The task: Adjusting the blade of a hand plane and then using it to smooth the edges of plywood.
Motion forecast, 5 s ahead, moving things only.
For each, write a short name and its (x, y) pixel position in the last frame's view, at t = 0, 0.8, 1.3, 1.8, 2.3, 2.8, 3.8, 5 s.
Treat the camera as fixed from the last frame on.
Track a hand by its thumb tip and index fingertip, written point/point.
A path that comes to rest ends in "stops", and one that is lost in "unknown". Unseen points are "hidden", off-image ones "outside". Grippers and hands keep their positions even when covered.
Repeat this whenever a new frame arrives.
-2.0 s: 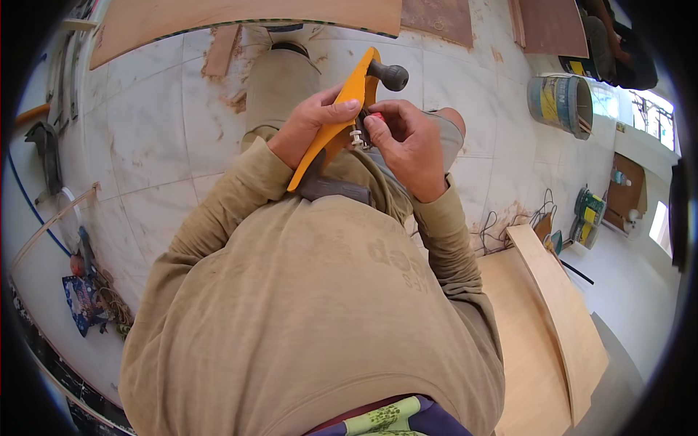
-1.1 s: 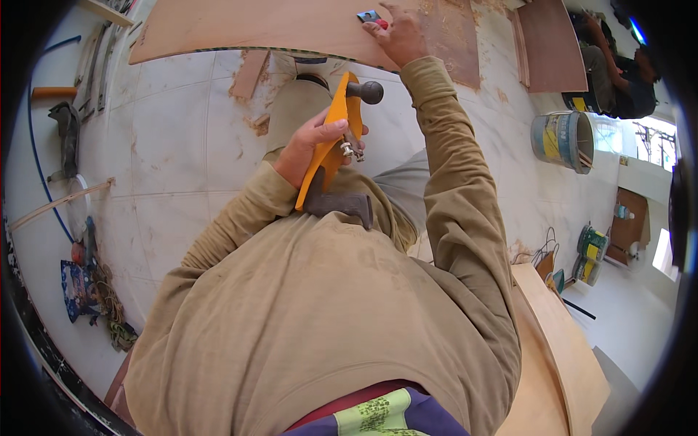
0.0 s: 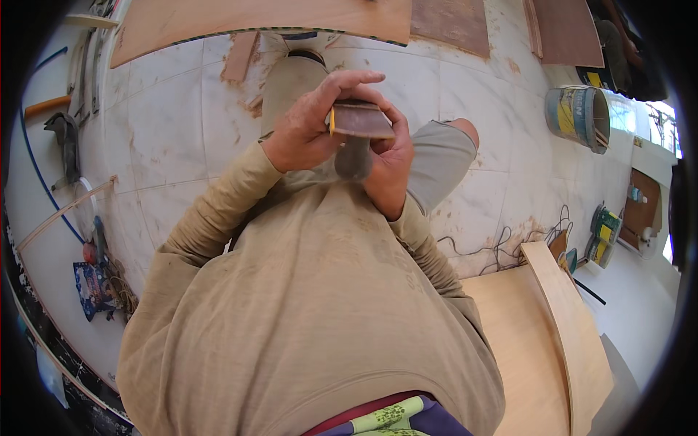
yellow hand plane: (358, 129) (350, 138) (329, 99) (332, 98) (333, 98) (333, 100) (335, 101) (344, 151)
left hand: (363, 128)/(377, 77) (336, 135)/(368, 88) (337, 97)/(341, 73) (341, 95)/(344, 75) (341, 95)/(343, 73) (342, 98)/(344, 75) (343, 101)/(345, 75) (344, 154)/(346, 117)
right hand: (351, 132)/(374, 98) (339, 145)/(364, 112) (335, 133)/(343, 121) (341, 126)/(343, 122) (328, 129)/(345, 115) (322, 132)/(345, 113) (324, 132)/(345, 108) (335, 161)/(353, 129)

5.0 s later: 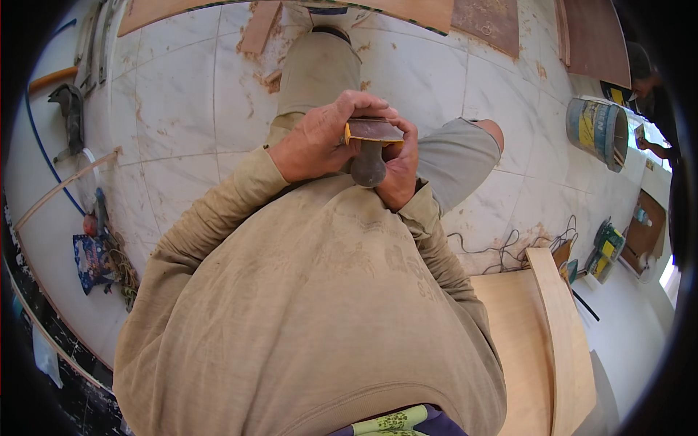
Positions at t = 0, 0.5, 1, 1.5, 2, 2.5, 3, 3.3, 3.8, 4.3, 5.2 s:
yellow hand plane: (371, 142) (370, 141) (370, 140) (370, 139) (360, 105) (365, 90) (364, 91) (367, 94) (371, 96) (378, 144) (374, 144)
left hand: (371, 145)/(380, 106) (368, 142)/(380, 105) (366, 138)/(372, 110) (365, 138)/(369, 113) (357, 105)/(367, 73) (374, 98)/(379, 60) (373, 98)/(378, 61) (372, 97)/(379, 62) (371, 97)/(379, 64) (380, 146)/(380, 110) (376, 147)/(377, 112)
right hand: (358, 150)/(381, 119) (360, 150)/(381, 120) (352, 154)/(384, 113) (357, 148)/(382, 113) (351, 134)/(374, 102) (377, 119)/(380, 103) (358, 122)/(371, 103) (356, 129)/(361, 110) (348, 124)/(347, 110) (361, 149)/(358, 138) (363, 148)/(359, 137)

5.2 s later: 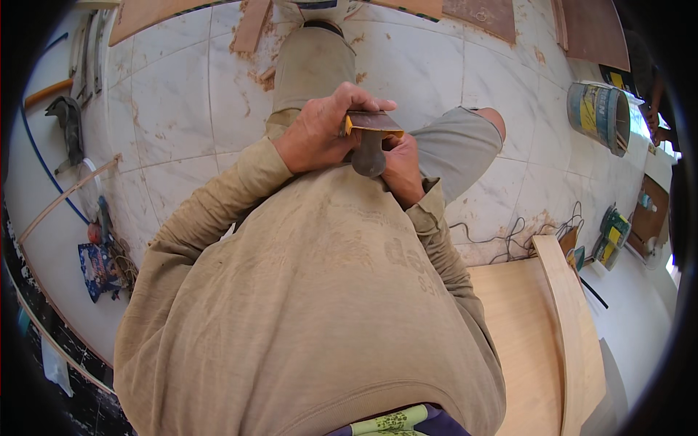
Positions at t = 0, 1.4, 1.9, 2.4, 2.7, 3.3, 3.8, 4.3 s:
yellow hand plane: (371, 134) (367, 90) (415, 116) (470, 130) (470, 128) (479, 131) (376, 73) (348, 171)
left hand: (373, 138)/(372, 101) (371, 95)/(367, 40) (366, 133)/(385, 108) (405, 166)/(411, 83) (437, 192)/(444, 101) (442, 204)/(464, 121) (379, 80)/(379, 75) (354, 170)/(361, 126)
right hand: (360, 140)/(356, 129) (376, 100)/(374, 73) (426, 112)/(424, 67) (516, 136)/(498, 81) (507, 146)/(481, 68) (530, 131)/(496, 55) (383, 82)/(386, 41) (355, 168)/(373, 106)

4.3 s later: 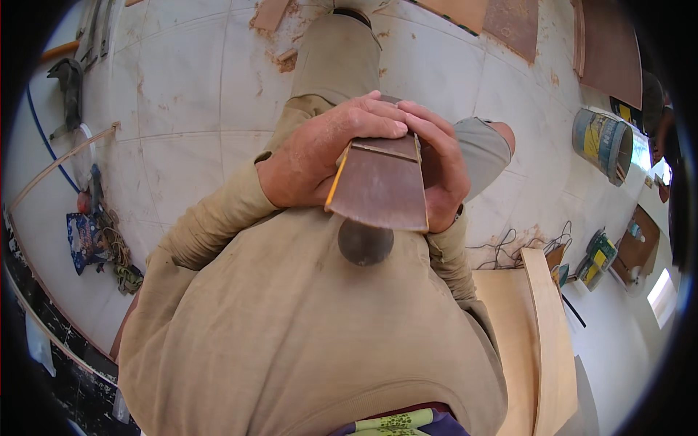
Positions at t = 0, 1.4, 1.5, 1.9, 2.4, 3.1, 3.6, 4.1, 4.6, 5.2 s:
yellow hand plane: (380, 174) (385, 76) (380, 75) stops
black lever cap with red knob: outside outside outside (480, 14) (395, 89) (389, 91) (390, 91) (388, 85) (390, 80) (398, 85)
left hand: (385, 174)/(403, 134) (395, 71)/(400, 46) (391, 67)/(395, 43) (378, 46)/(394, 47) (368, 31)/(394, 54) (365, 32)/(391, 55) (364, 33)/(389, 55) (376, 56)/(391, 48) (369, 66)/(386, 45) (388, 110)/(384, 38)
right hand: (383, 170)/(413, 115) (454, 18)/outside outside (481, 23)/(486, 12) (389, 99)/(401, 76) (382, 100)/(395, 79) (381, 101)/(397, 82) (375, 94)/(393, 74) (391, 117)/(412, 87) (401, 116)/(407, 80)

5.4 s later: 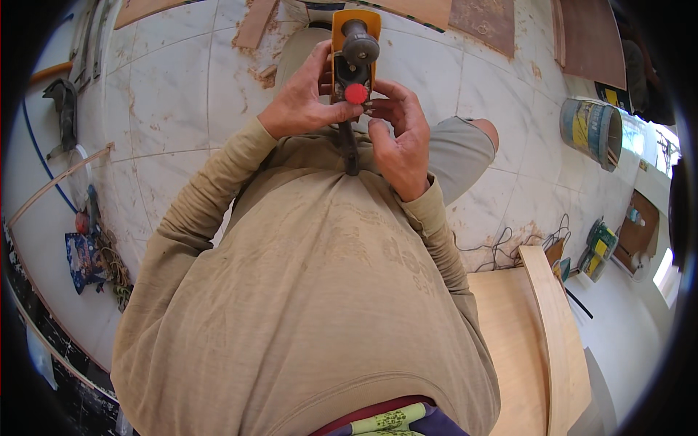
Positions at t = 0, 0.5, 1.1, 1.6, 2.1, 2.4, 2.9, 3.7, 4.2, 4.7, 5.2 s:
yellow hand plane: (351, 83) (377, 129) (379, 162) (387, 118) (369, 85) stops
black lever cap with red knob: (353, 84) hidden hidden (370, 132) (373, 85) stops
left hand: (360, 110)/(356, 53) (367, 160)/(372, 89) (370, 172)/(377, 124) (370, 145)/(384, 85) (378, 108)/(375, 59) (371, 105)/(376, 61) (374, 104)/(370, 60) (377, 102)/(366, 63) (379, 101)/(368, 60) (381, 103)/(369, 63) (383, 105)/(371, 64)
right hand: (377, 121)/(380, 84) (372, 181)/(394, 145) (357, 198)/(395, 167) (377, 167)/(408, 134) (376, 109)/(384, 86) (371, 103)/(388, 94) (374, 105)/(396, 100) (377, 100)/(396, 98) (377, 85)/(394, 90) (375, 91)/(387, 86) (372, 94)/(387, 95)

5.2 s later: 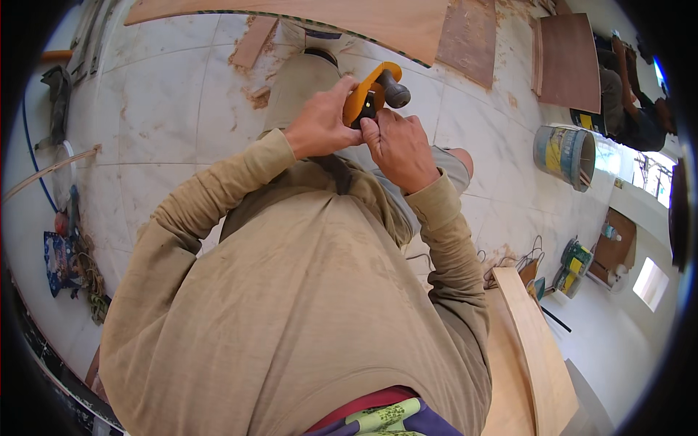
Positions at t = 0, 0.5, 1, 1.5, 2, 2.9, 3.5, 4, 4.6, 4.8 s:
black lever cap with red knob: (368, 112) (370, 110) (371, 110) (370, 113) (368, 113) (367, 116) (359, 100) (376, 114) (367, 108) (365, 96)
left hand: (371, 133)/(362, 94) (371, 132)/(361, 92) (370, 130)/(361, 92) (372, 132)/(359, 91) (368, 134)/(361, 92) (366, 134)/(359, 92) (363, 123)/(358, 84) (372, 133)/(370, 90) (367, 121)/(365, 91) (365, 80)/(366, 86)
right hand: (363, 122)/(374, 124) (364, 126)/(377, 129) (367, 127)/(380, 133) (366, 129)/(379, 128) (363, 128)/(376, 123) (365, 127)/(377, 130) (392, 118)/(381, 126) (369, 130)/(385, 130) (396, 117)/(383, 133) (377, 150)/(360, 156)

